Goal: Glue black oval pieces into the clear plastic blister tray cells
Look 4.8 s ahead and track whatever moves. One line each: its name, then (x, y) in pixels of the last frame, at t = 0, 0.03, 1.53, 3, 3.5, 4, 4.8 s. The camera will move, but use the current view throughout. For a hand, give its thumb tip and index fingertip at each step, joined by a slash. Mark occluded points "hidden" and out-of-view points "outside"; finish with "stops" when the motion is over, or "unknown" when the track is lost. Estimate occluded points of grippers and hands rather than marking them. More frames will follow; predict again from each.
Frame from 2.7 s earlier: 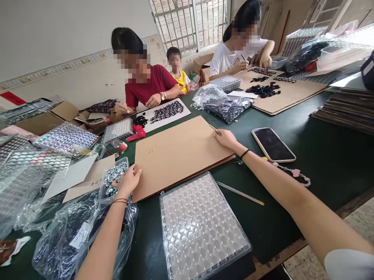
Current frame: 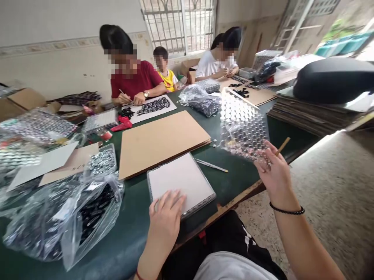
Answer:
wooden picker pencil: (280, 149) (290, 148) hidden hidden (209, 165) (208, 179) (205, 205)
empty clear blister tray: (244, 126) (253, 123) hidden hidden (175, 183) hidden hidden
grey card sheet: (180, 183) (181, 183) outside hidden outside (175, 211) (168, 208)
stack of clear blister trays and grey cards: hidden hidden hidden hidden outside (180, 221) (175, 213)
right hand: (265, 150)/(264, 143) (273, 149)/(273, 143) unknown

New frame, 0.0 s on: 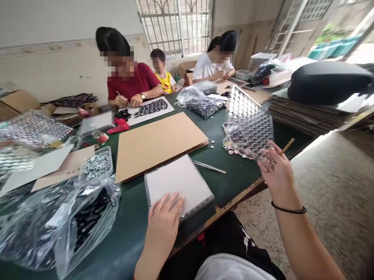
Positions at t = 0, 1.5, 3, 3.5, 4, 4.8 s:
wooden picker pencil: (285, 149) hidden hidden (207, 167) (205, 181) (202, 207)
empty clear blister tray: (248, 124) hidden hidden (172, 186) hidden hidden
grey card sheet: (178, 185) outside hidden outside (172, 214) (166, 211)
stack of clear blister trays and grey cards: hidden hidden hidden outside (177, 224) (172, 216)

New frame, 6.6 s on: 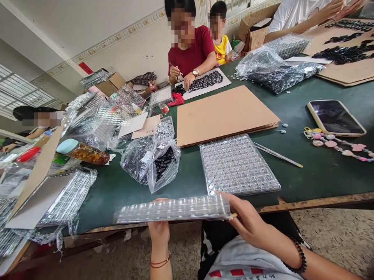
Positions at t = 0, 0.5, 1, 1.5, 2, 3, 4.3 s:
wooden picker pencil: (233, 216) (237, 201) (241, 188) (242, 187) (243, 186) hidden (274, 177)
grey card sheet: hidden (184, 197) (200, 202) (222, 213) (239, 237) hidden (234, 192)
stack of clear blister trays and grey cards: (172, 210) (184, 192) (200, 201) (223, 213) (241, 236) (228, 209) (233, 200)
left hand: (165, 213)/(163, 202) (165, 206)/(159, 195) (161, 207)/(163, 196) (182, 211)/(178, 200) (200, 226)/(196, 211) (190, 211)/(193, 201) (196, 209)/(195, 196)
right hand: (227, 215)/(217, 197) (222, 205)/(222, 202) (232, 191)/(223, 184) (251, 177)/(249, 169) (245, 181)/(240, 180) unknown

